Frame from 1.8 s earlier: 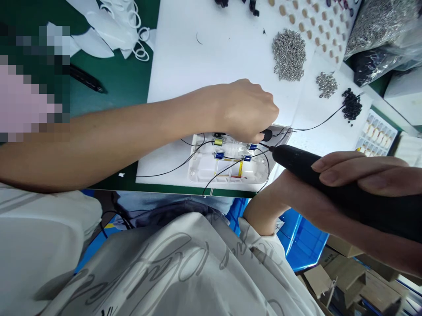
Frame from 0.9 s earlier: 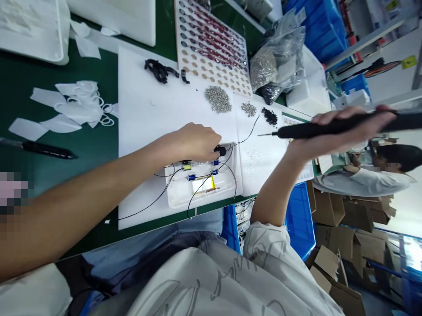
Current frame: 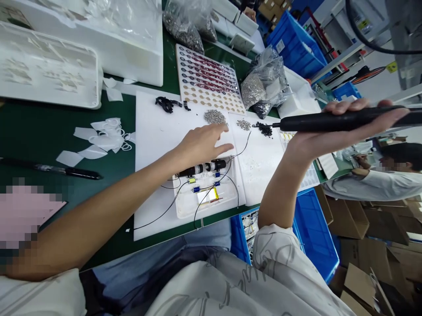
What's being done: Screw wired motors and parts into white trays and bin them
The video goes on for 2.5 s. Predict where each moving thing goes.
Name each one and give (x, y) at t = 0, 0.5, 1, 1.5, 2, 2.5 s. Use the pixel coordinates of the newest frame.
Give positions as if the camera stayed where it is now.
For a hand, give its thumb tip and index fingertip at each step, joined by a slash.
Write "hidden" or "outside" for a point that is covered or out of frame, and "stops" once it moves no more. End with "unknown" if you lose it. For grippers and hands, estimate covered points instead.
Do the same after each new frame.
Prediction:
black electric screwdriver: (346, 120) (331, 123) (334, 131) (336, 133) (337, 136) hidden
left hand: (232, 148)/(227, 134) (240, 136)/(243, 135) (243, 143)/(240, 143) (244, 145)/(240, 144) (242, 145)/(238, 143) (242, 146)/(248, 140)
right hand: (399, 113)/(379, 102) (403, 117)/(374, 101) (409, 131)/(382, 105) (412, 134)/(385, 109) (420, 141)/(382, 106) unknown

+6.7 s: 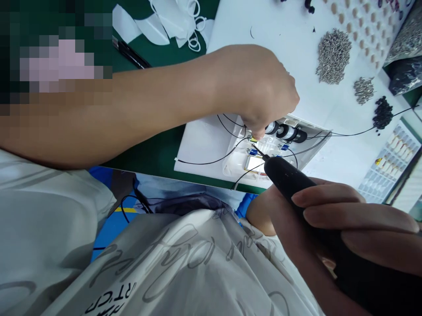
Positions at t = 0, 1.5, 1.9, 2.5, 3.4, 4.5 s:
black electric screwdriver: hidden (338, 233) (378, 241) hidden outside hidden
left hand: (260, 136)/(266, 116) (259, 135)/(264, 120) (259, 135)/(262, 121) (258, 135)/(263, 123) (283, 118)/(268, 92) (378, 141)/(347, 133)

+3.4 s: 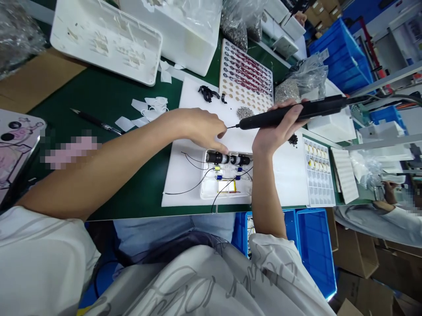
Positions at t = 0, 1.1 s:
black electric screwdriver: (290, 113) (365, 158)
left hand: (227, 152)/(217, 139) (260, 155)/(254, 154)
right hand: (304, 117)/(302, 97) outside

